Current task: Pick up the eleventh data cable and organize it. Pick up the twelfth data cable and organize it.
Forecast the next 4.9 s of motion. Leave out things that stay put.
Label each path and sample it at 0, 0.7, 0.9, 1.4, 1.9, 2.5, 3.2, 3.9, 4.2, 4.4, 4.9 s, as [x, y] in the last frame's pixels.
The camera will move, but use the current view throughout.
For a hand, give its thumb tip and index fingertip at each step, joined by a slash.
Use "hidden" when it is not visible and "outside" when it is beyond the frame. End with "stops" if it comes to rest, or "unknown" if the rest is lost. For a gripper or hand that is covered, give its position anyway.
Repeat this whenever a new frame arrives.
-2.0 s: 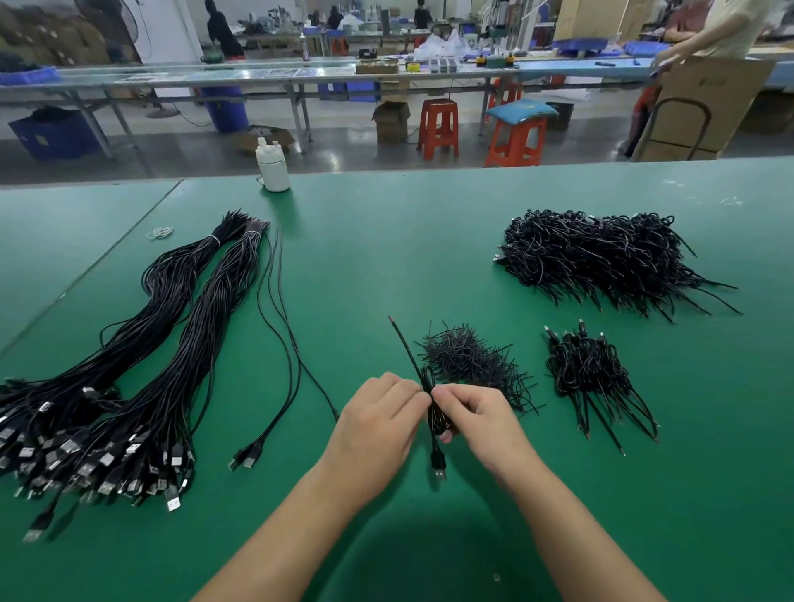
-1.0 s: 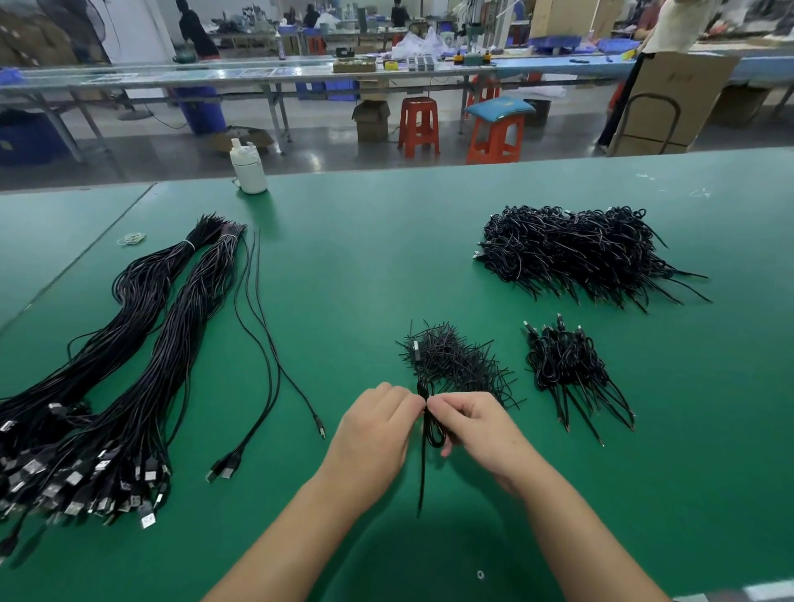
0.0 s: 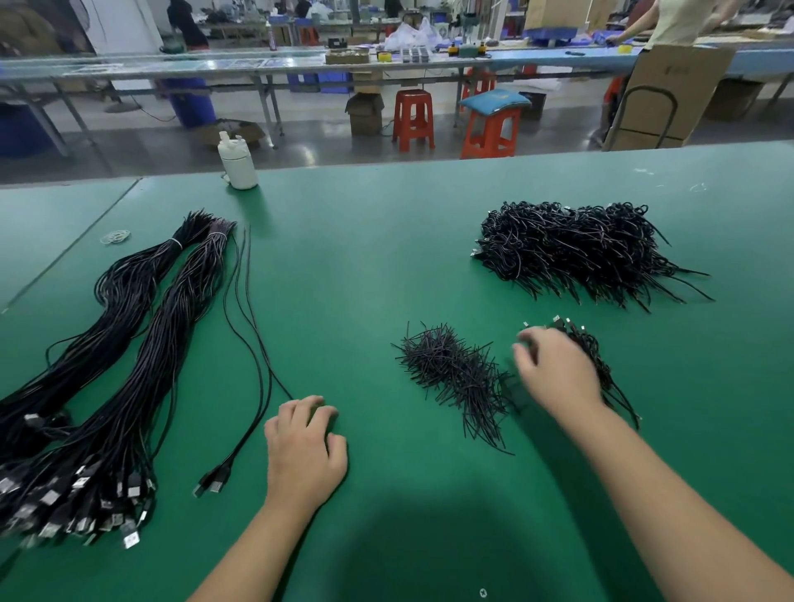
black USB data cable: [261, 341] [258, 343] [259, 342] [283, 352] [314, 417] [366, 447] [365, 431] [380, 397] [363, 404] [370, 410] [387, 421]
left hand: [330, 438]/[332, 423] [322, 440]/[340, 415] [327, 444]/[337, 430] [387, 429]/[386, 425] [374, 403]/[411, 403] [376, 434]/[396, 468] [376, 415]/[380, 449] [384, 391]/[391, 416] [364, 372]/[393, 379] [371, 373]/[390, 384] [402, 392]/[415, 417]
right hand: [517, 344]/[517, 339] [403, 436]/[393, 423] [404, 437]/[393, 423] [401, 450]/[378, 422] [383, 427]/[377, 461] [384, 415]/[391, 447] [382, 410]/[385, 439] [403, 387]/[397, 412] [385, 415]/[382, 448] [383, 423]/[374, 432] [379, 442]/[387, 428]

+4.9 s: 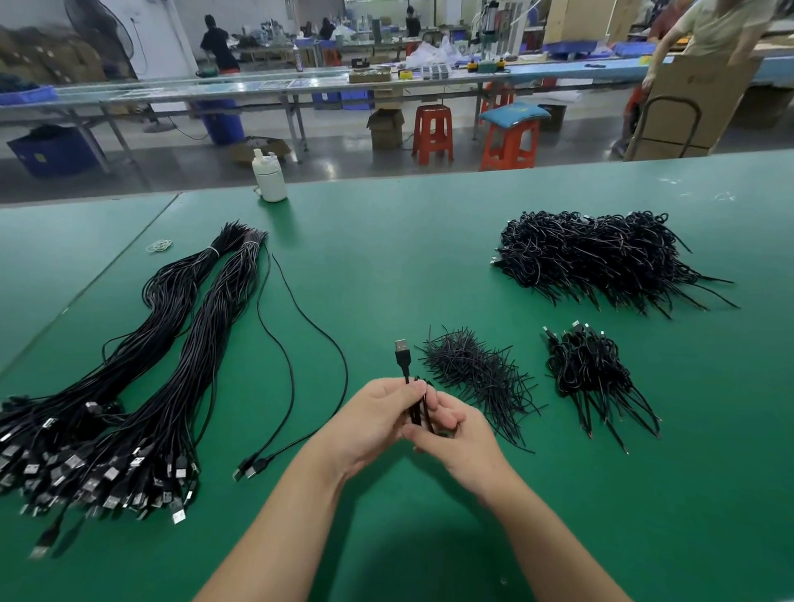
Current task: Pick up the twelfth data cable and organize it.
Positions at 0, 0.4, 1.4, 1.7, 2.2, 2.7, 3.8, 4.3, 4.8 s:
black USB data cable: [417, 403] [421, 403] [435, 400] [516, 403] [506, 406] [466, 420] [423, 427] [412, 445] [412, 462]
black twist tie: hidden hidden hidden hidden [458, 417] [427, 411] [430, 416] [417, 434] [418, 446]
left hand: [428, 384]/[440, 407] [422, 389]/[421, 403] [445, 400]/[445, 401] [469, 408]/[463, 413] [441, 419]/[435, 425] [403, 429]/[420, 425] [419, 410]/[424, 420] [420, 426]/[412, 437] [415, 454]/[417, 457]
right hand: [405, 431]/[413, 420] [426, 415]/[429, 425] [441, 418]/[427, 419] [510, 414]/[505, 438] [504, 417]/[497, 438] [470, 430]/[471, 447] [428, 426]/[422, 450] [418, 444]/[426, 449] [414, 456]/[429, 459]

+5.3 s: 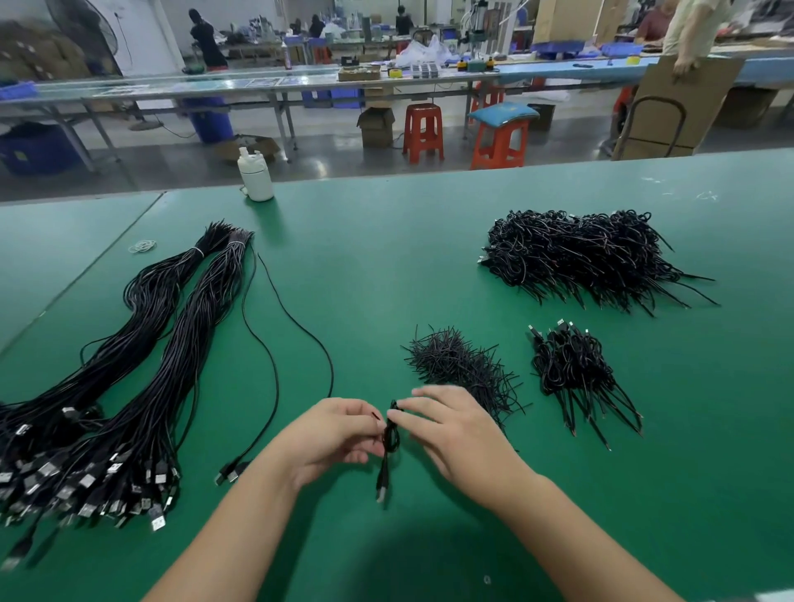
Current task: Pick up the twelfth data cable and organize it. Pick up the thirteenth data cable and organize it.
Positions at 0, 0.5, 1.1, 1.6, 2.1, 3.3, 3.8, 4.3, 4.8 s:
black USB data cable: [390, 437] [408, 415] [402, 398] [405, 404] [410, 412] [481, 404] [560, 348] hidden hidden
black USB data cable: [331, 361] [331, 361] [331, 361] [331, 361] [331, 361] [331, 361] [322, 368] [321, 380] [380, 392]
left hand: [386, 432]/[385, 428] [396, 409]/[390, 411] [392, 401]/[389, 406] [387, 396]/[388, 400] [376, 418]/[393, 410] [359, 413]/[358, 409] [334, 429]/[335, 419] [313, 428]/[311, 414] [377, 435]/[378, 410]
right hand: [410, 439]/[392, 415] [404, 399]/[410, 388] [403, 404]/[399, 393] [415, 401]/[398, 379] [408, 393]/[400, 415] [471, 375]/[467, 388] [554, 338]/[584, 340] [393, 439]/[388, 423] [378, 458]/[383, 449]

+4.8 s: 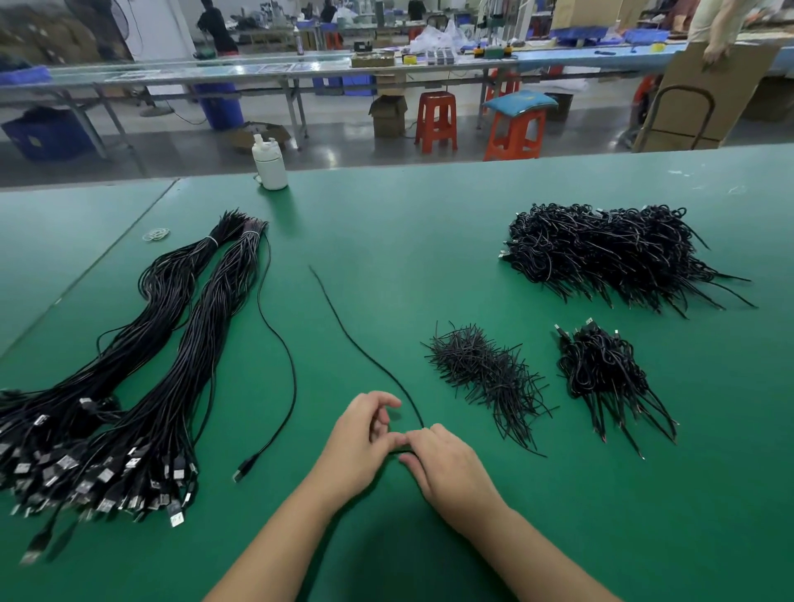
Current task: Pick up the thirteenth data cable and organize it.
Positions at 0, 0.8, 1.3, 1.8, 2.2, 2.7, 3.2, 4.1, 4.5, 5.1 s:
black USB data cable: [403, 392] [418, 418] [422, 443] [404, 394] [395, 419] [393, 402] [380, 417] [409, 417] [390, 417] [421, 434]
left hand: [399, 436]/[401, 411] [392, 390]/[414, 399] [370, 352]/[394, 359] [373, 386]/[398, 387] [392, 393]/[420, 399] [375, 382]/[394, 365] [335, 345]/[354, 342] [404, 418]/[413, 447] [381, 384]/[410, 390] [426, 402]/[442, 420]
right hand: [401, 460]/[406, 451] [426, 437]/[433, 454] [415, 443]/[428, 470] [410, 391]/[417, 418] [391, 409]/[397, 441] [403, 403]/[408, 436] [405, 412]/[429, 449] [424, 399]/[429, 422] [401, 439]/[399, 465] [403, 453]/[407, 426]

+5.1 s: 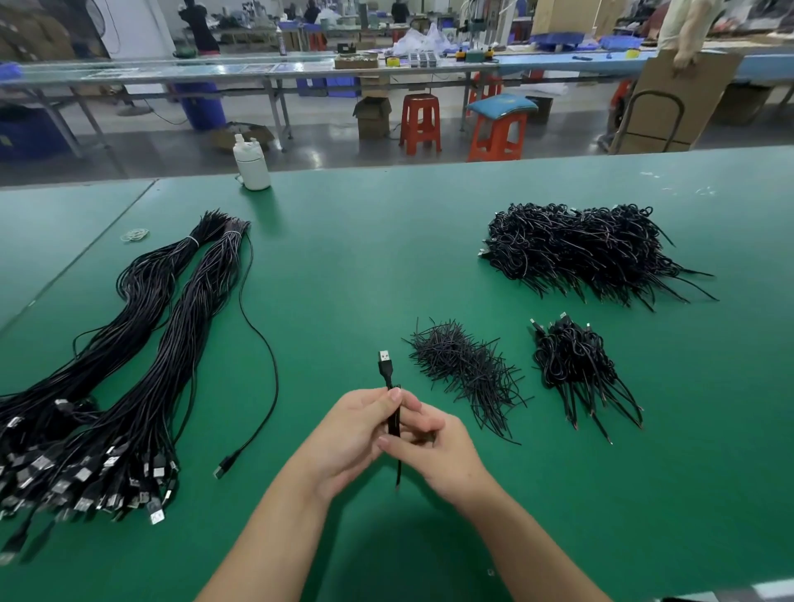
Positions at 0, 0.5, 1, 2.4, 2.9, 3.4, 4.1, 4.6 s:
black USB data cable: [393, 420] [389, 409] [409, 409] [450, 401] [435, 396] [425, 414] [404, 419] [400, 428]
black twist tie: hidden hidden hidden [419, 398] [423, 401] [417, 403] [408, 406] [406, 420]
left hand: [402, 393]/[418, 409] [409, 402]/[389, 418] [427, 408]/[419, 417] [405, 400]/[401, 407] [420, 405]/[433, 405] [408, 404]/[415, 417] [399, 406]/[405, 410] [405, 413]/[398, 420]
right hand: [381, 442]/[386, 417] [409, 428]/[407, 427] [410, 427]/[399, 394] [451, 410]/[450, 430] [432, 403]/[417, 404] [411, 411]/[411, 427] [404, 422]/[409, 429] [408, 431]/[416, 438]

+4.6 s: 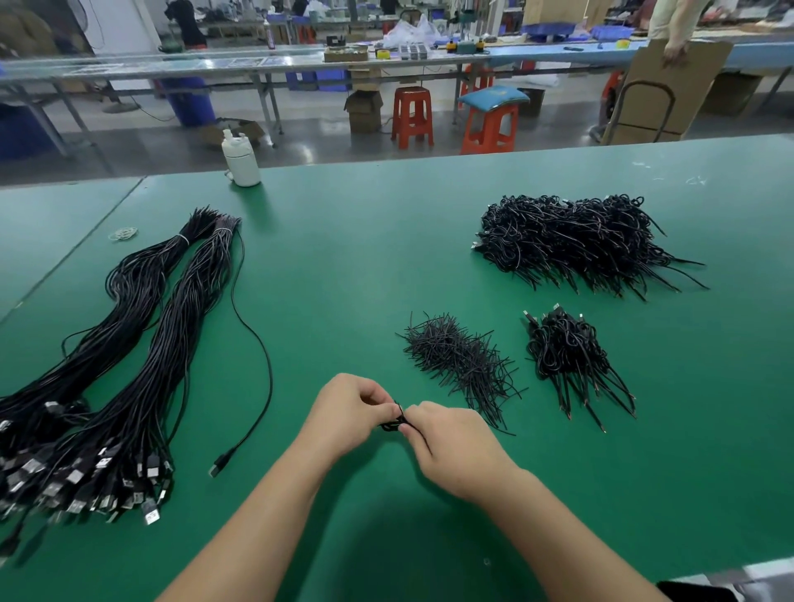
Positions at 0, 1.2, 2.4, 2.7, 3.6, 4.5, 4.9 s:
black USB data cable: [395, 422] [425, 415] [414, 388] [421, 403] [423, 396] [423, 392] [432, 411]
left hand: [399, 406]/[392, 414] [409, 421]/[413, 403] [407, 395]/[408, 396] [407, 394]/[407, 402] [398, 387]/[399, 391] [401, 385]/[401, 392] [400, 399]/[413, 405]
right hand: [402, 424]/[411, 431] [418, 398]/[407, 415] [415, 397]/[402, 382] [417, 388]/[421, 375] [414, 387]/[404, 380] [411, 407]/[403, 385] [421, 384]/[418, 414]

